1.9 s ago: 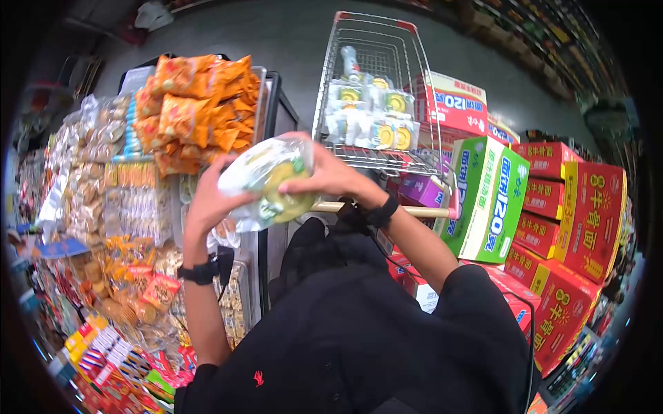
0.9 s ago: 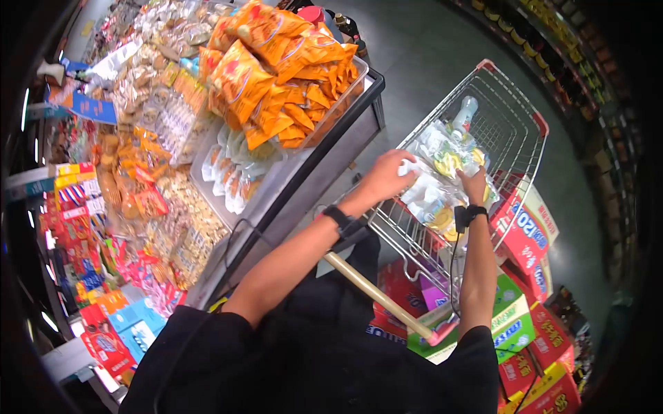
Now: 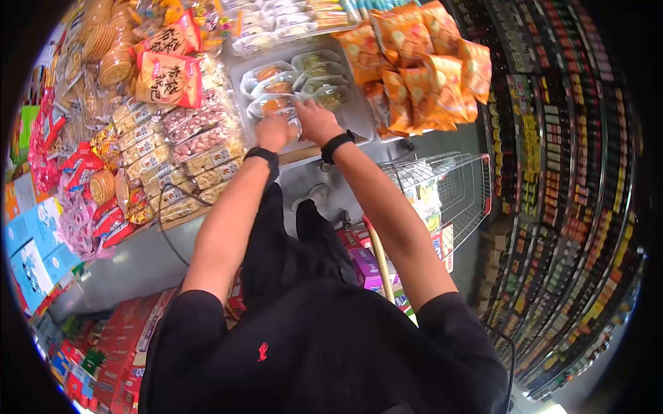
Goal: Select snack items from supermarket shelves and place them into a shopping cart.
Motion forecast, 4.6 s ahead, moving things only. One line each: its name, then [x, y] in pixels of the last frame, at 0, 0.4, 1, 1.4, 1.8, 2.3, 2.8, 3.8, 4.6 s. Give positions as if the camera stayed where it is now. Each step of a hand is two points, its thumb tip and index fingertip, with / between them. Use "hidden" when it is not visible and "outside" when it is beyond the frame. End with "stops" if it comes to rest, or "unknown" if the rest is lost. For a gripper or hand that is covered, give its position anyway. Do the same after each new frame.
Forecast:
bunch of yellow pastry packets: [280, 116] [280, 122] [302, 127] [296, 121] [313, 121] [325, 153] [390, 200] [432, 215] [425, 214]
left hand: [287, 129]/[280, 123] [286, 134]/[282, 120] [288, 116]/[285, 98] [281, 96]/[271, 61] [290, 119]/[289, 99] [330, 186]/[324, 134] [405, 230]/[409, 196] [446, 225]/[443, 218] [430, 201]/[430, 194]
right hand: [301, 135]/[298, 109] [298, 146]/[288, 115] [307, 127]/[311, 108] [339, 119]/[339, 112] [380, 133]/[390, 130] [388, 166]/[416, 138] [435, 237]/[435, 211] [446, 224]/[439, 226] [439, 231]/[440, 221]

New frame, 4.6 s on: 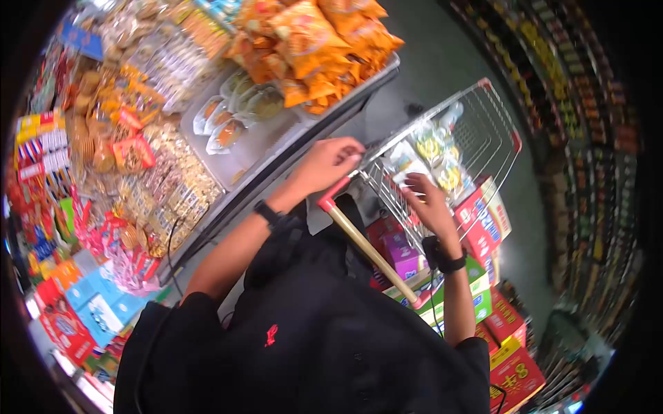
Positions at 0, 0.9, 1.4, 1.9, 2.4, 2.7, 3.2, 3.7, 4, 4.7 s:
bunch of yellow pastry packets: [222, 130] [221, 122] [208, 133] [231, 164] [410, 197] [440, 173] [424, 143] stops
left hand: [358, 158]/[360, 150] [220, 139]/[213, 132] [204, 150]/[191, 126] [208, 181]/[222, 112] [409, 184]/[406, 172] [445, 168]/[444, 159] [431, 154]/[425, 138] [403, 153]/[406, 144] [250, 147]/[240, 129] [260, 128]/[247, 116]
right hand: [403, 191]/[408, 177] [229, 133]/[223, 121] [216, 142]/[212, 123] [253, 185]/[268, 149] [458, 227]/[445, 208] [457, 187]/[455, 181] [433, 154]/[442, 162] [434, 174]/[439, 167] [291, 164]/[294, 142] [257, 106]/[248, 96]

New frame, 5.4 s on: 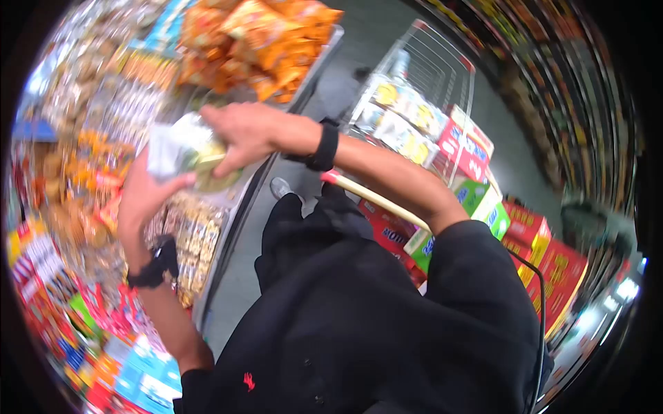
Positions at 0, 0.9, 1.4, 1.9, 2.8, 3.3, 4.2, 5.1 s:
bunch of green pastry packets: [195, 152] [417, 140] [422, 139] [429, 144] stops
bunch of green and yellow pastry packets: [203, 109] [203, 109] [203, 109] [203, 109] [208, 118] [225, 155] [193, 145] [289, 158]
left hand: [192, 177]/[175, 145] [441, 136]/[436, 124] [424, 123]/[419, 117] [229, 142]/[214, 135] [205, 129]/[198, 116] [220, 166]/[212, 139] [201, 151]/[178, 149] [275, 168]/[284, 111]
right hand: [221, 173]/[217, 122] [445, 142]/[444, 130] [446, 141]/[445, 128] [272, 142]/[258, 132] [214, 108]/[205, 104] [248, 160]/[236, 132] [208, 143]/[185, 137] [306, 155]/[299, 92]

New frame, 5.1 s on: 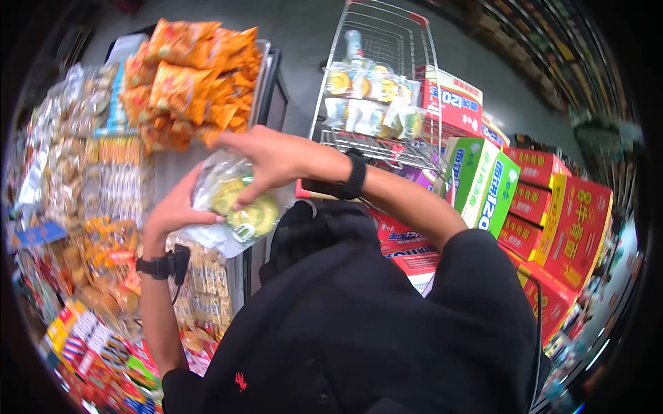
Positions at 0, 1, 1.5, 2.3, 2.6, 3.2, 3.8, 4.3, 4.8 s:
bunch of green and yellow pastry packets: [238, 202] [373, 100] [369, 109] stops
left hand: [223, 221]/[221, 160] [361, 107]/[367, 74] [375, 137]/[371, 119] [348, 211]/[358, 187] [349, 210]/[357, 187] [326, 224]/[319, 208] [316, 300]/[316, 299] [275, 273]/[273, 269] [279, 272]/[279, 269]
right hand: [241, 201]/[215, 146] [382, 112]/[391, 77] [404, 135]/[404, 122] [374, 210]/[389, 193] [380, 205]/[388, 188] [390, 202]/[388, 191] stops

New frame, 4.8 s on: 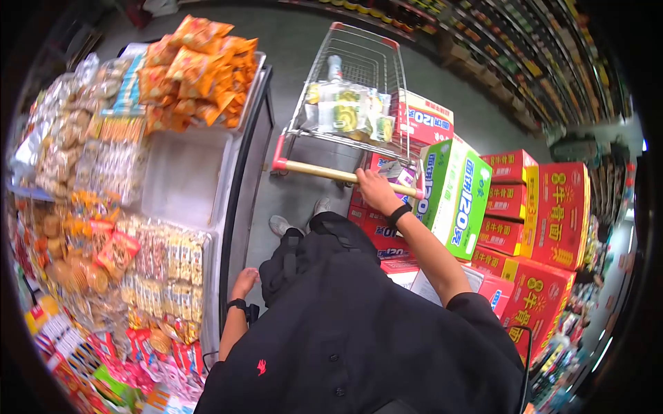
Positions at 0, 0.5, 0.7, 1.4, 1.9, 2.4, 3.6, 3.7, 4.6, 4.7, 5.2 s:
wire shopping cart with red corners: [350, 103] [372, 109] [364, 110] [357, 103] [360, 104] [363, 110] [370, 115] [373, 116] [372, 112] stops
left hand: [256, 273]/[257, 271] [321, 173]/[323, 165] [345, 178]/[351, 162] [325, 178]/[345, 168] [329, 178]/[351, 169] [336, 185]/[353, 176] [348, 221]/[355, 201] [350, 225]/[360, 205] [351, 217]/[357, 198] [350, 216]/[357, 198] [347, 209]/[355, 195]
right hand: [362, 187]/[361, 176] [357, 182]/[356, 179] [350, 178]/[351, 179] [350, 184]/[351, 171] [374, 237]/[384, 225] [338, 302]/[341, 300] [338, 325]/[334, 323] [337, 322]/[335, 320] [333, 309]/[332, 308] stops

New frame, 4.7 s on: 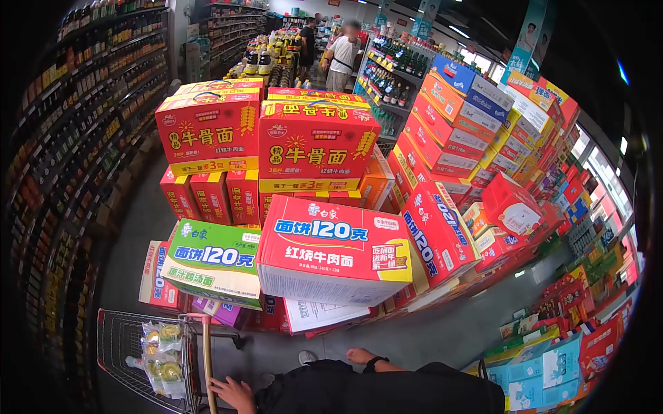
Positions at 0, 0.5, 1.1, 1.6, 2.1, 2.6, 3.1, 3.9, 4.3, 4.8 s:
wire shopping cart with red corners: [157, 357] [158, 357] [159, 354] [165, 355] [164, 357] [142, 355] [110, 340] [82, 318] [79, 315] [57, 277]
left hand: [242, 382]/[226, 377] [239, 382]/[224, 378] [210, 373]/[203, 372] [207, 375]/[201, 369] [211, 376]/[207, 372] [189, 370]/[183, 365] [143, 376]/[138, 368] [82, 376]/[80, 370] [67, 372]/[68, 370] [33, 296]/[32, 299]
right hand: [345, 358]/[346, 357] [346, 358]/[346, 357] [347, 354]/[348, 355] [353, 349]/[353, 349] [353, 341]/[352, 344] [347, 344]/[346, 345] [293, 363]/[295, 364] [200, 335]/[204, 338] [173, 319]/[177, 320] [135, 288]/[139, 291]

